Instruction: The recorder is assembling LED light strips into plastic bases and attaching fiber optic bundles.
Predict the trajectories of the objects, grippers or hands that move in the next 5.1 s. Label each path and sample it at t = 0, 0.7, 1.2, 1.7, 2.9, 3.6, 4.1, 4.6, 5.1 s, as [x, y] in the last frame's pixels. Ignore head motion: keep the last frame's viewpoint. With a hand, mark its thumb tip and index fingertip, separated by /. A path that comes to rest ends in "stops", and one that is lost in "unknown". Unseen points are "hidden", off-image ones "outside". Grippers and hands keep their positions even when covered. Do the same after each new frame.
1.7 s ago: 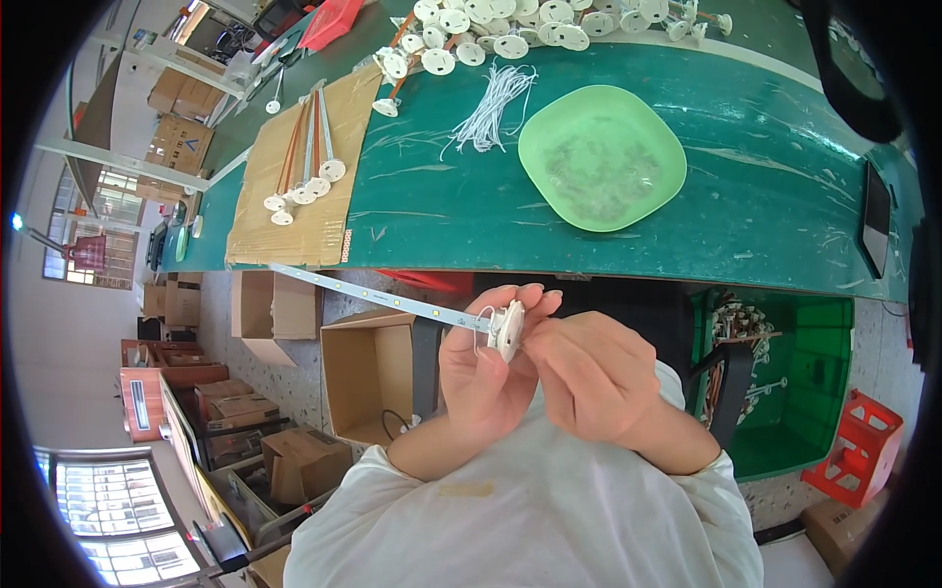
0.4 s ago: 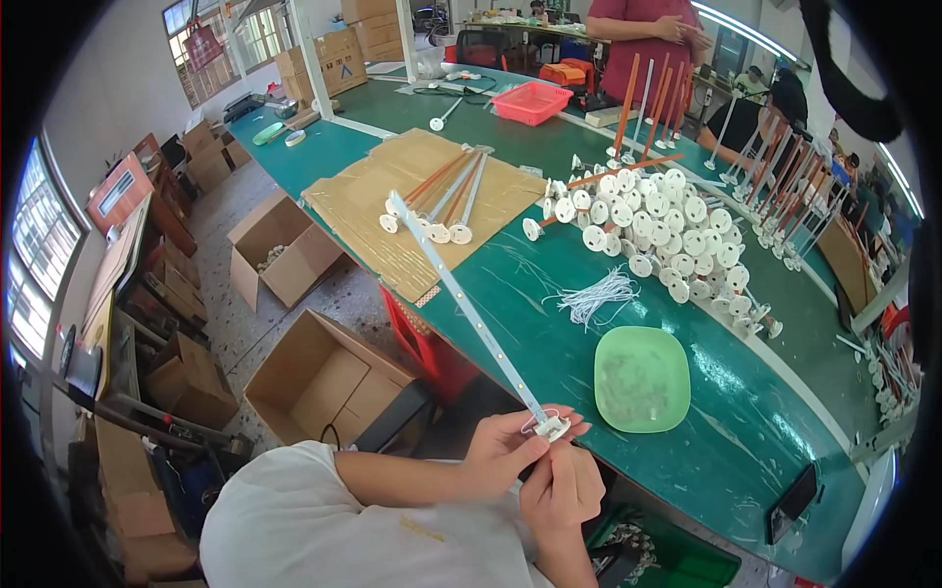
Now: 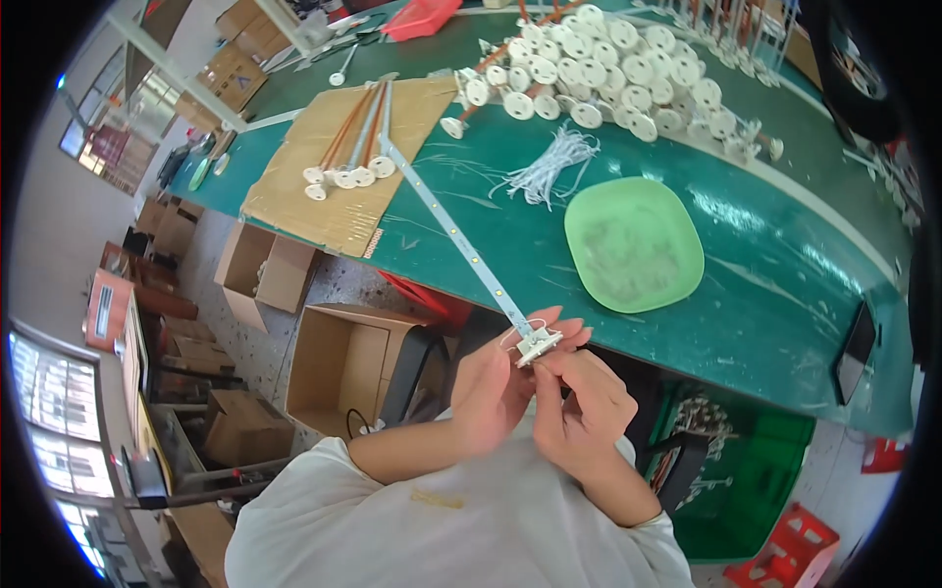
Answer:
LED strip with white round base: [459, 243] [437, 281] [415, 306] hidden [448, 319] [462, 319] [466, 310] [464, 315] [452, 333]
left hand: [504, 347]/[555, 308] [525, 383]/[542, 324] [518, 388]/[536, 317] unknown
right hand: [549, 362]/[550, 361] [552, 377]/[551, 369] [552, 375]/[554, 369] [562, 375]/[560, 372] [555, 382]/[547, 378] [528, 393]/[522, 391] [532, 389]/[544, 382] [535, 392]/[545, 388] [553, 405]/[562, 401]

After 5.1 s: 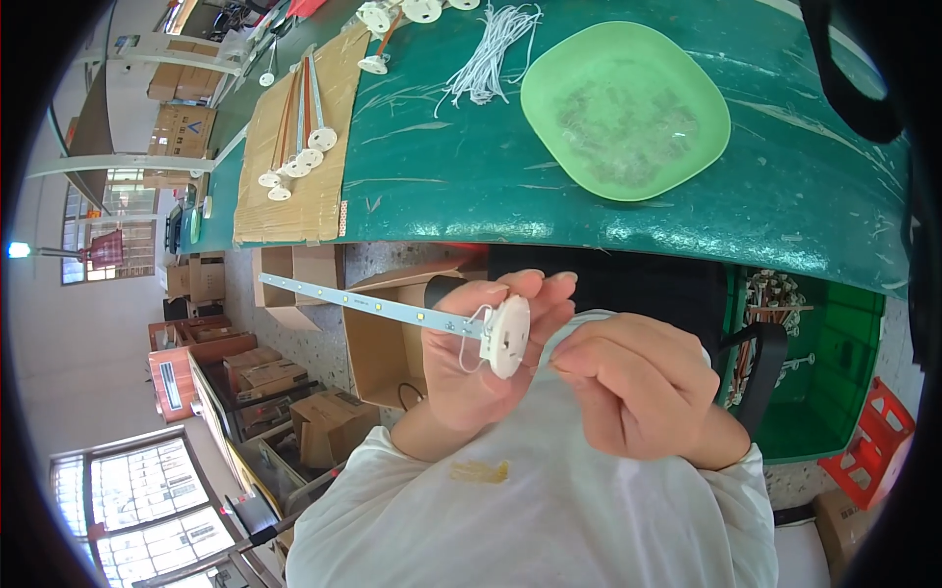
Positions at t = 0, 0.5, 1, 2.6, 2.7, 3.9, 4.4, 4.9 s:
LED strip with white round base: [395, 310] [399, 334] [383, 342] hidden hidden hidden hidden hidden
LED strip with white round base: hidden hidden hidden outside outside [486, 146] [464, 115] [338, 69]
left hand: [482, 392]/[487, 283] [510, 421]/[498, 308] [500, 421]/[505, 318] [240, 198]/[245, 181] [242, 198]/[244, 184] [560, 429]/[608, 338] [548, 374]/[582, 313] [480, 149]/[464, 102]
right hand: [570, 353]/[576, 350] [574, 348]/[574, 344] [556, 359]/[555, 356] outside outside [619, 411]/[626, 423] [601, 358]/[595, 369] [640, 94]/[627, 78]

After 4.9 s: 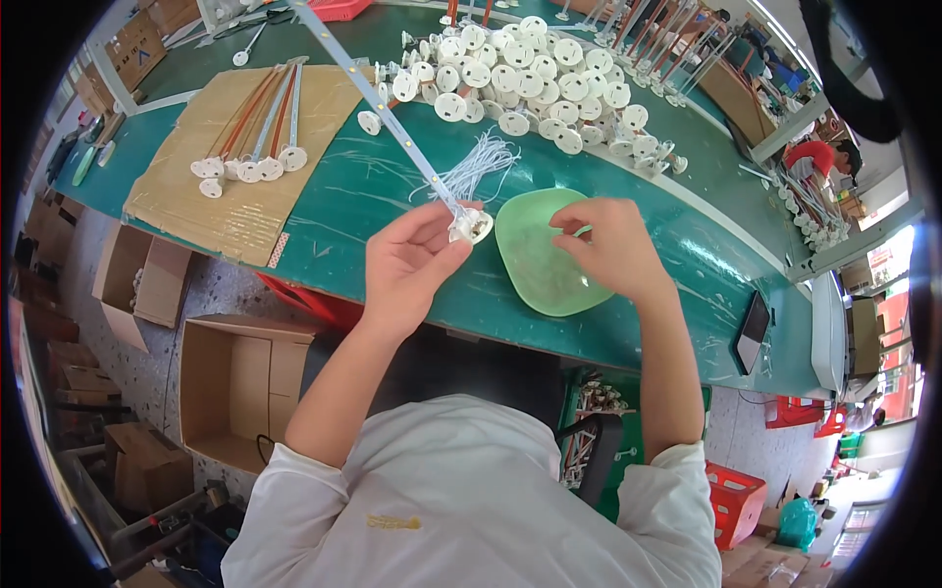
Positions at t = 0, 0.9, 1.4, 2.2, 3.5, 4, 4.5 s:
LED strip with white round base: [386, 115] [322, 175] [378, 323] [376, 313] hidden hidden hidden
LED strip with white round base: hidden hidden hidden hidden [521, 26] [564, 147] [486, 257]
left hand: [462, 244]/[462, 202] [458, 281]/[450, 225] [493, 406]/[487, 337] [485, 397]/[482, 338] [264, 153]/[250, 136] [493, 301]/[510, 274] [528, 401]/[552, 350]
right hand: [569, 241]/[565, 227] [598, 266]/[606, 264] [514, 383]/[529, 376] [509, 381]/[518, 374] [551, 27]/[557, 19] [594, 176]/[591, 154] [556, 389]/[560, 385]

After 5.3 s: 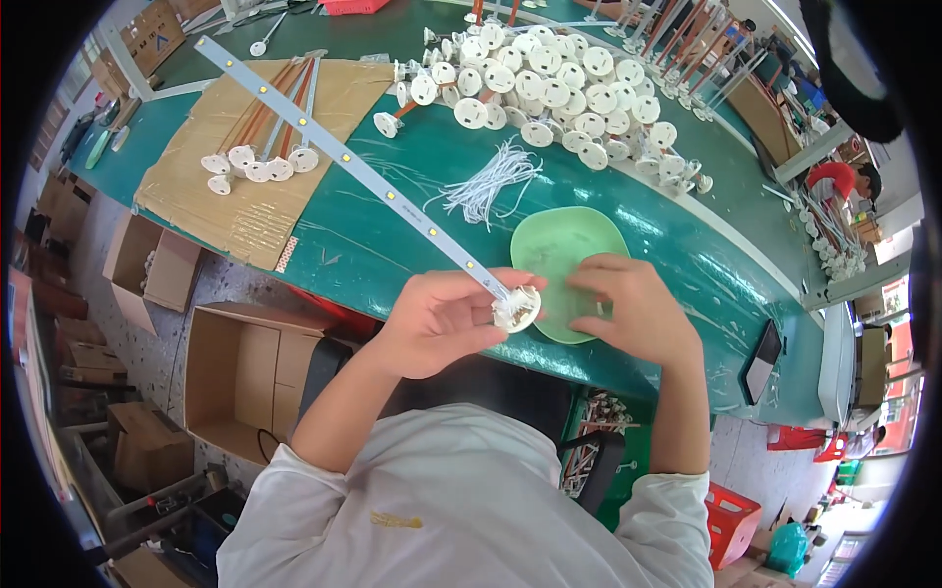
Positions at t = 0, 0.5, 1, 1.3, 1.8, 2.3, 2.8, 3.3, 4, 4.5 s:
LED strip with white round base: [361, 172] [377, 181] [378, 269] [413, 330] [468, 327] [438, 362] [261, 243] [273, 107] hidden hidden
bunch of orange and silver LED strips: [269, 128] [269, 128] [269, 128] [269, 128] [269, 128] [269, 128] [269, 128] [269, 128] [246, 127] [231, 124]
left hand: [502, 344]/[529, 283] [499, 343]/[526, 286] [515, 367]/[523, 284] [523, 418]/[534, 348] [523, 453]/[550, 384] [529, 435]/[538, 367] [416, 327]/[422, 272] [289, 159]/[263, 152] [310, 156]/[296, 150] [332, 147]/[318, 140]
right hand: [592, 303]/[586, 275] [598, 294]/[595, 283] [584, 346]/[581, 340] [553, 393]/[549, 387] [549, 430]/[563, 424] [561, 411]/[566, 407] [527, 392]/[554, 363] [654, 386]/[665, 367] [568, 62]/[572, 38] [507, 41]/[533, 28]

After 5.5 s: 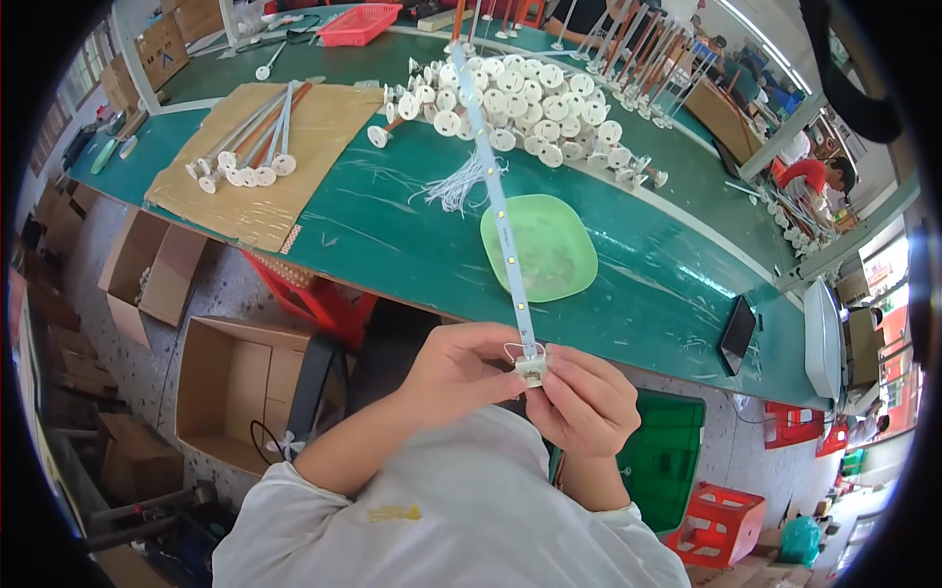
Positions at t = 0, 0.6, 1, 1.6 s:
LED strip with white round base: [497, 213] [542, 199] [471, 156] [481, 172]
left hand: [521, 381]/[537, 338] [498, 342]/[513, 306] [474, 285]/[479, 237] [475, 281]/[478, 229]
right hand: [532, 375]/[554, 370] [523, 334]/[529, 328] [569, 271]/[564, 249] [562, 272]/[551, 263]

